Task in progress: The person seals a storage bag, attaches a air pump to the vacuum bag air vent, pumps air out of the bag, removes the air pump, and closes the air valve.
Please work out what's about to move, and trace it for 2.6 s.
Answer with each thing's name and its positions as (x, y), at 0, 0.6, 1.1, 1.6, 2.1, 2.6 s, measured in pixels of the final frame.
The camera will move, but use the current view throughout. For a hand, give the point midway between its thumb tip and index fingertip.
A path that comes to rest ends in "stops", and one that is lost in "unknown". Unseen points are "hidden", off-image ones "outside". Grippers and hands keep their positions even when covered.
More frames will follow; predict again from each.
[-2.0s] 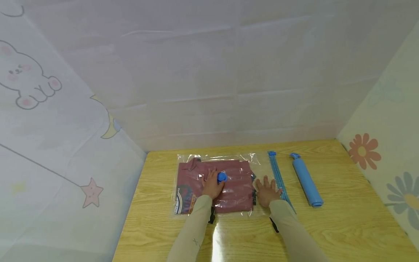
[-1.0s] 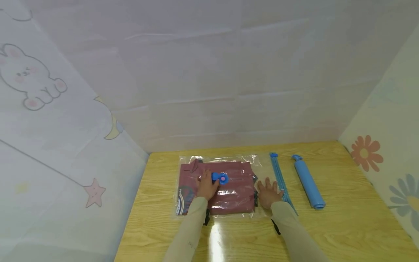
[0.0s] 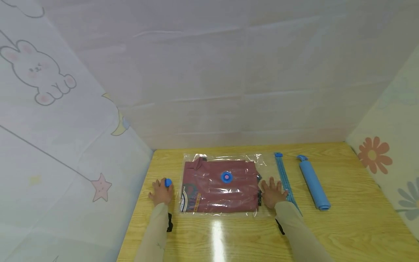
left hand: (172, 182) (172, 186) (171, 185) (170, 186) (187, 185) (214, 195)

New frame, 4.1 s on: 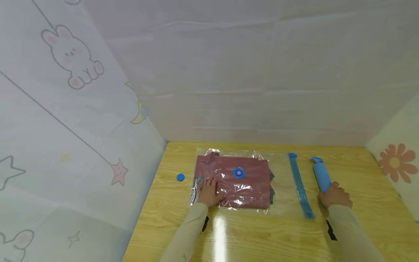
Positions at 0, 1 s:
blue hand air pump: (325, 183) (295, 158)
right hand: (335, 191) (302, 164)

